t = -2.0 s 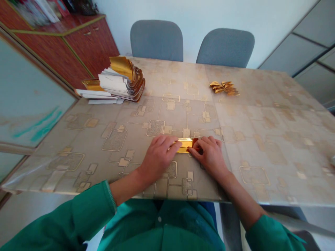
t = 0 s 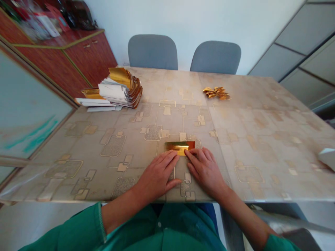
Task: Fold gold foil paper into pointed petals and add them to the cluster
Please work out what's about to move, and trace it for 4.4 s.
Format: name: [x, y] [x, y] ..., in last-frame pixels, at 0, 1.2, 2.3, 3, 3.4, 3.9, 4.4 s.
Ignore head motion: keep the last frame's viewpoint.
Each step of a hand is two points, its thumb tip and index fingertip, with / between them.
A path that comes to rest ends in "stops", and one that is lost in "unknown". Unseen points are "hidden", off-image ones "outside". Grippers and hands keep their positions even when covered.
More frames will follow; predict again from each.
left hand: [181, 179]/[180, 156] [175, 171]/[177, 157] [170, 172]/[172, 161] [170, 169]/[172, 160] [166, 166]/[170, 160] [168, 154]/[169, 144] [170, 152]/[173, 149]
right hand: [189, 162]/[185, 150] [182, 142]/[185, 145] [186, 149]/[183, 150] [187, 149]/[184, 151] [189, 150]/[183, 150] stops

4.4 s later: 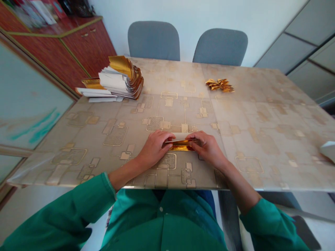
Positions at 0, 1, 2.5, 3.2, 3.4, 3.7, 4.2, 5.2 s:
gold foil paper sheet with white back: [181, 142] [181, 142] [181, 146] [183, 144] [182, 144] [183, 146] [182, 147] [179, 150]
left hand: [171, 143]/[174, 140] [171, 147]/[175, 144] [165, 147]/[174, 147] [176, 156]/[183, 150] [185, 169]/[186, 152] [181, 170]/[183, 154] [183, 171]/[184, 154] [175, 164]/[177, 157]
right hand: [191, 143]/[186, 142] [192, 146]/[186, 143] [191, 149]/[184, 148] [192, 157]/[183, 150] [193, 157]/[184, 150] [205, 157]/[194, 150] [178, 140]/[179, 134] [183, 151]/[180, 147]

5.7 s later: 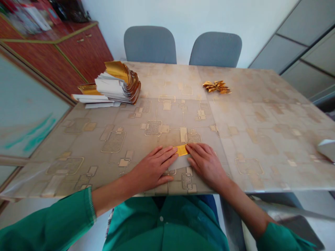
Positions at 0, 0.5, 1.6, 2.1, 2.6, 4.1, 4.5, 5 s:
gold foil paper sheet with white back: [181, 153] [180, 150] [178, 148] [179, 142] [180, 142] [182, 142] stops
left hand: [174, 179]/[179, 156] [173, 178]/[179, 155] [179, 167]/[183, 167] [178, 161]/[178, 161] [178, 156]/[178, 158] [182, 152]/[178, 152] stops
right hand: [188, 157]/[186, 147] [180, 160]/[183, 146] [182, 151]/[175, 148] [183, 156]/[181, 157] [182, 166]/[181, 159] [187, 157]/[189, 162] [185, 157]/[183, 155] [185, 157]/[182, 153]

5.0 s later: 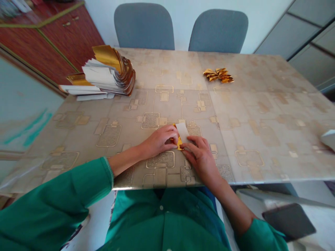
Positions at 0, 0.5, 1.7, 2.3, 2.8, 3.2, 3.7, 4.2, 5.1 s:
left hand: [179, 146]/[176, 146] [179, 150]/[180, 149] [177, 163]/[182, 151] [169, 154]/[173, 154] [175, 154]/[172, 154] [171, 163]/[176, 154] [168, 168]/[177, 154] [167, 167]/[178, 157] [167, 164]/[178, 157]
right hand: [184, 150]/[181, 146] [183, 150]/[180, 144] [194, 148]/[181, 144] [178, 160]/[176, 154] [179, 160]/[176, 152] [182, 156]/[183, 158] [180, 151]/[184, 154] [179, 150]/[184, 154] [186, 151]/[182, 149]

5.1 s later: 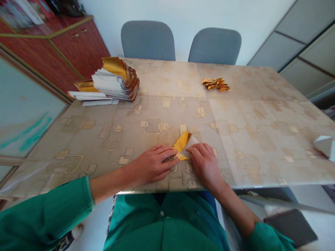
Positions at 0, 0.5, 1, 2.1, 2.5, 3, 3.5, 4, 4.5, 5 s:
gold foil paper sheet with white back: [184, 145] [185, 144] [181, 144] [176, 146] [179, 148] [179, 155] [179, 154] [180, 148] stops
left hand: [169, 168]/[180, 161] [169, 167]/[180, 160] [167, 163]/[176, 156] [171, 157]/[172, 150] [171, 155]/[173, 149] [172, 151]/[175, 147] [175, 150]/[172, 147] [176, 159]/[177, 149] [178, 164]/[176, 156] [179, 158]/[177, 156]
right hand: [188, 154]/[183, 153] [191, 165]/[181, 156] [187, 153]/[178, 150] [178, 151]/[175, 142] [182, 147]/[178, 137] [183, 169]/[181, 155] [180, 172]/[181, 159] [185, 159]/[185, 154] [186, 162]/[187, 163] [186, 159]/[187, 163]

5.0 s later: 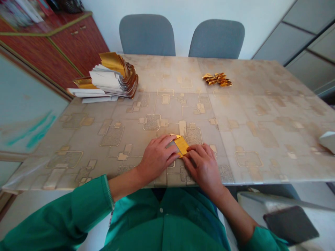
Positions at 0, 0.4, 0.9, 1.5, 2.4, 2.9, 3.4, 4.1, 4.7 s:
gold foil paper sheet with white back: [180, 146] [179, 146] [179, 145] [180, 146] [181, 146] [177, 141] stops
left hand: [178, 155]/[176, 153] [179, 155]/[174, 153] [179, 155]/[173, 153] [179, 154]/[172, 152] [180, 153]/[174, 148] [170, 160]/[174, 157] [171, 161]/[176, 156] [174, 156]/[172, 157] [174, 156]/[175, 156]
right hand: [185, 156]/[186, 160] [184, 156]/[186, 158] [183, 157]/[183, 157] [186, 172]/[181, 157] [183, 172]/[180, 157] [179, 158]/[175, 154] [182, 154]/[176, 153] [185, 156]/[179, 154] [183, 157]/[182, 155]

